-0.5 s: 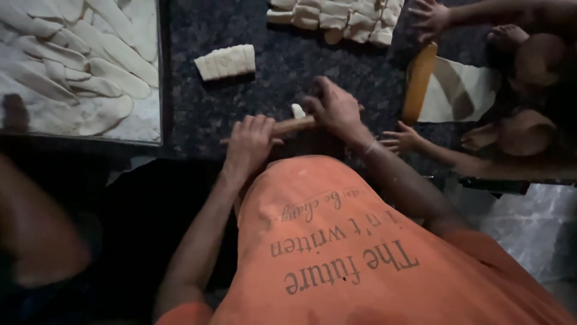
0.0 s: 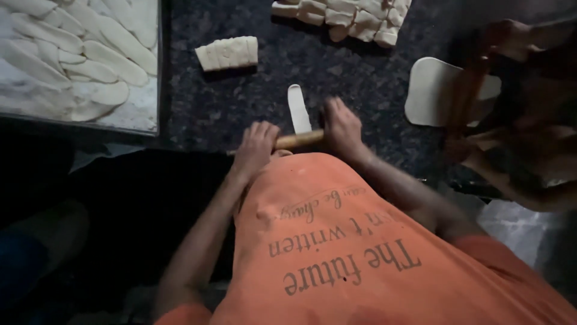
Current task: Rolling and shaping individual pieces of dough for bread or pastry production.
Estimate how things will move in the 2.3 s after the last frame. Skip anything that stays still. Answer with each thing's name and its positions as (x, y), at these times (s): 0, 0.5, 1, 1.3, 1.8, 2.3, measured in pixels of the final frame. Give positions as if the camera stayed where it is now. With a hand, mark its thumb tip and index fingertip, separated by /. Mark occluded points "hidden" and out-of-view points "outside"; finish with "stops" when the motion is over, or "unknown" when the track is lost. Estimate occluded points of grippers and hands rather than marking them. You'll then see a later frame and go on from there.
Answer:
wooden rolling pin: (299, 140) (285, 144) (285, 144) (289, 144) (298, 144) (289, 94)
small dough piece: (298, 109) (282, 124) hidden hidden hidden hidden
small dough piece: hidden hidden hidden (327, 77) (296, 101) (296, 97)
short row of sliced dough: (227, 53) (227, 53) (255, 61) (314, 60) (225, 17) (225, 17)
left hand: (286, 151)/(275, 131) (265, 110)/(260, 107) (237, 95)/(226, 73) (289, 81)/(288, 71) (288, 149)/(288, 131) (275, 107)/(259, 85)
right hand: (320, 107)/(324, 104) (269, 93)/(271, 85) (271, 77)/(268, 65) (324, 67)/(323, 71) (295, 100)/(304, 84) (313, 57)/(321, 51)

